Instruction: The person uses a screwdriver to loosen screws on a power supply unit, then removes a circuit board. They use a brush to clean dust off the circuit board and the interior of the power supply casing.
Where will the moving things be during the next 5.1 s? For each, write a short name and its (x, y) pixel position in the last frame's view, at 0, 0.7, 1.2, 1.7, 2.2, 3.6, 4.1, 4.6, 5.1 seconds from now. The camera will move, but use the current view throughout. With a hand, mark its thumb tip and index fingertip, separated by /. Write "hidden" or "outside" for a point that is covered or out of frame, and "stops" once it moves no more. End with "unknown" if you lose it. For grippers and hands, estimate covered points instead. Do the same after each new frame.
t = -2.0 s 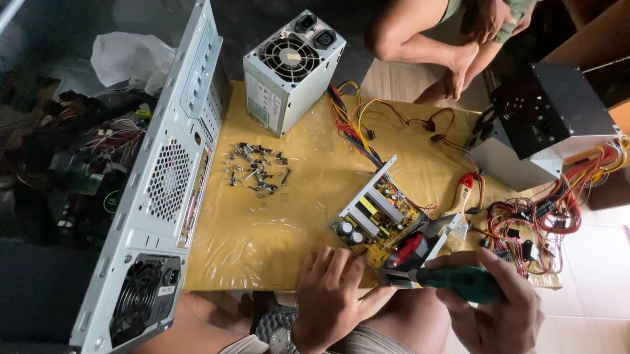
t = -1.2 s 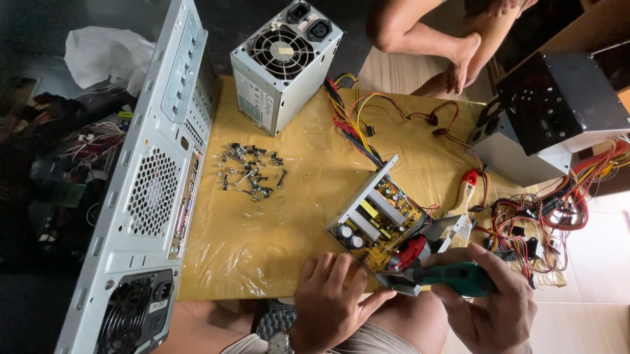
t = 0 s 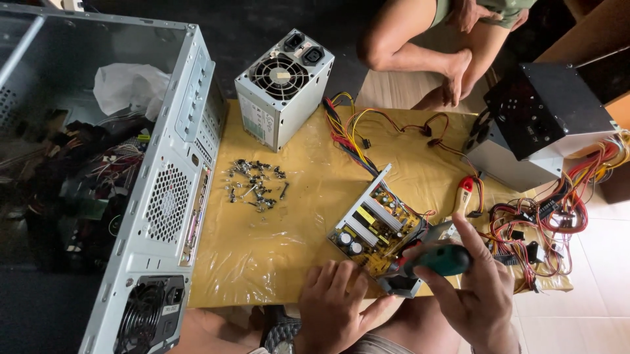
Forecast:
green-handled screwdriver: (429, 262) (431, 264) (431, 260) (428, 264) (432, 264) (433, 271) (436, 264) (432, 260) (451, 289)
left hand: (397, 295)/(363, 271) (393, 295)/(365, 275) (394, 296)/(366, 275) (392, 295)/(365, 274) (393, 295)/(368, 271) (389, 295)/(368, 271) (392, 297)/(369, 272) (391, 298)/(370, 272) (379, 296)/(370, 279)
right hand: (422, 268)/(459, 217) (436, 271)/(465, 242) (474, 271)/(470, 241) (470, 281)/(473, 246) (455, 272)/(479, 248) (477, 295)/(480, 253) (448, 281)/(477, 238) (446, 276)/(472, 240) (476, 304)/(522, 273)

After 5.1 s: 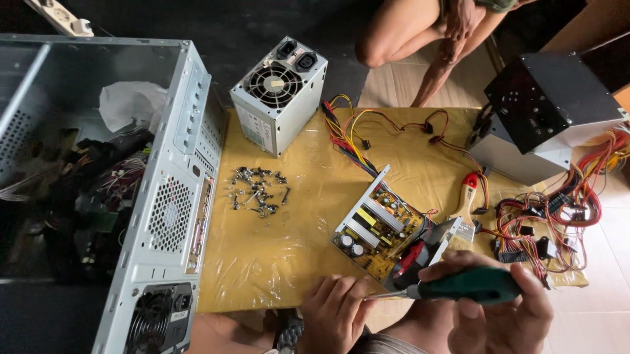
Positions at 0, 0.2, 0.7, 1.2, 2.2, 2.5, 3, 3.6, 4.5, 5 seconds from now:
green-handled screwdriver: (443, 289) (442, 289) (442, 293) (435, 294) (371, 240) (371, 237) (365, 235) (366, 226) (357, 241) (351, 255)
open power supply with yellow circuit board: (394, 236) (394, 236) (394, 236) (394, 236) (385, 251) (382, 250) (379, 251) (374, 250) (371, 251) (372, 246)
left hand: (377, 298)/(368, 280) (371, 298)/(365, 290) (273, 230)/(263, 216) (301, 250)/(293, 245) (337, 293)/(326, 277) (335, 290)/(323, 280) (336, 290)/(324, 277) stops
right hand: (468, 304)/(514, 271) (517, 266)/(451, 259) (472, 293)/(518, 281) (459, 289)/(508, 283) (379, 246)/(400, 221) (376, 246)/(398, 219) (355, 240)/(383, 216) (381, 237)/(399, 191) (366, 258)/(381, 216) (354, 263)/(366, 241)

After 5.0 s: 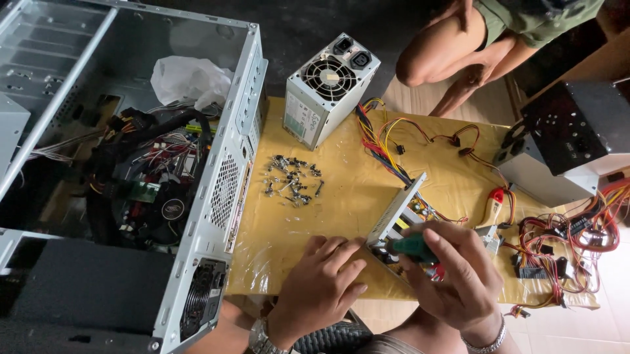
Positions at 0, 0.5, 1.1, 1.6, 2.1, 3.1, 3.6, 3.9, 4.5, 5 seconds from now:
green-handled screwdriver: (407, 245) (402, 246) (405, 248) (426, 262) (480, 263) (504, 264) (475, 245) (467, 242) stops
open power supply with yellow circuit board: (415, 241) (417, 240) (415, 241) (426, 243) (426, 243) (468, 240) (450, 241) (420, 238) stops
left hand: (368, 284)/(360, 267) (367, 285)/(360, 265) (367, 285)/(359, 266) (368, 276)/(355, 255) (332, 241)/(329, 233) (469, 320)/(439, 286) (425, 295)/(411, 281) (366, 273)/(354, 258) (310, 228)/(308, 228) (395, 268)/(374, 241)
right hand: (404, 254)/(428, 233) (404, 262)/(418, 227) (399, 258)/(419, 231) (432, 274)/(474, 250) (495, 290)/(569, 270) (491, 275)/(535, 287) (460, 266)/(477, 261) (462, 261)/(473, 255) stops

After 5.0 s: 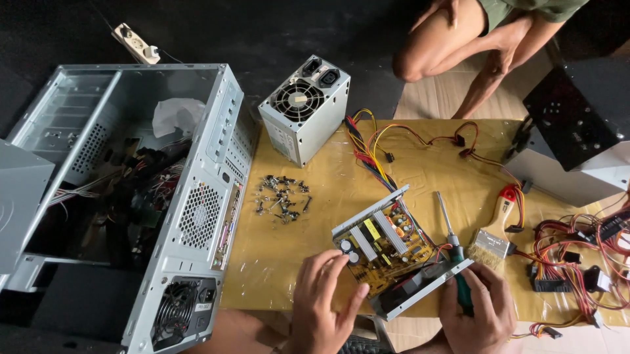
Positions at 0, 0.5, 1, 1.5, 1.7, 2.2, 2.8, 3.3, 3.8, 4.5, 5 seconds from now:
green-handled screwdriver: (456, 251) (457, 250) (459, 246) (454, 240) (452, 240) (450, 243) (450, 244) (449, 242) (439, 249) stops
open power supply with yellow circuit board: (394, 252) (387, 253) (366, 251) (365, 242) (362, 243) (360, 238) (360, 235) (358, 237) (341, 258) (321, 273) (323, 270)
left hand: (364, 285)/(346, 257) (377, 310)/(369, 292) (330, 321)/(318, 267) (299, 273)/(306, 252) (303, 272)/(305, 253) (304, 269)/(305, 252) (305, 266)/(306, 251) (306, 269)/(305, 249) (296, 286)/(304, 250) (292, 351)/(297, 269) (312, 323)/(299, 289)
right hand: (454, 272)/(461, 268) (463, 279)/(462, 268) (468, 282)/(459, 280) (459, 282)/(450, 280) (457, 284)/(449, 281) (454, 289)/(448, 288) (456, 291)/(448, 290) (455, 289)/(447, 288) (473, 270)/(468, 262) (349, 262)/(351, 250) (347, 261)/(354, 257)

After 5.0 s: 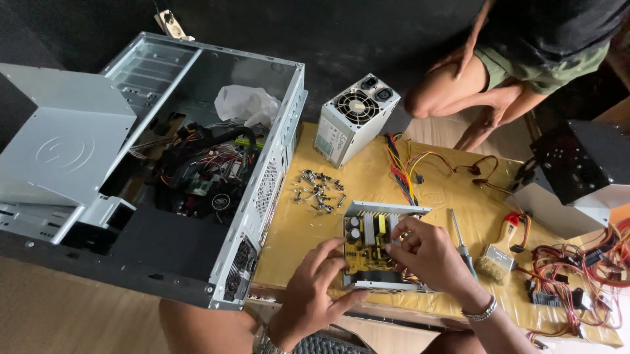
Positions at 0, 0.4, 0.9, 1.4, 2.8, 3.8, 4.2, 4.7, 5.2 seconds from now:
left hand: (366, 293)/(345, 267) (366, 295)/(352, 283) (362, 296)/(354, 280) (360, 292)/(356, 280) (363, 297)/(349, 289) (364, 254)/(354, 221) (367, 251)/(356, 223) (365, 250)/(357, 225) (364, 252)/(357, 229)
right hand: (386, 249)/(393, 246) (389, 246)/(394, 245) (386, 248)/(390, 248) (381, 249)/(389, 250) (439, 266)/(441, 274) (430, 289)/(434, 272) (431, 292)/(436, 283) (429, 295)/(438, 287) (424, 297)/(441, 291)

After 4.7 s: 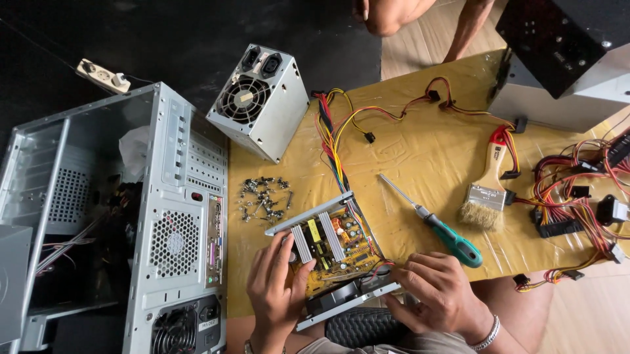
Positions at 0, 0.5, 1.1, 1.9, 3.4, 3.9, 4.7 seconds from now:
green-handled screwdriver: (431, 221) (431, 221) (431, 221) (370, 165) (383, 180) (383, 183) (365, 174)
left hand: (311, 260)/(290, 238) (309, 264)/(290, 244) (311, 257)/(295, 245) (311, 249)/(292, 231) (312, 248)/(295, 230) (311, 247)/(294, 232) (313, 253)/(296, 234)
right hand: (382, 297)/(395, 281) (377, 300)/(399, 285) (448, 256)/(472, 249) (366, 182)/(369, 143) (372, 199)/(399, 163) (369, 206)/(398, 163) (365, 192)/(361, 151)

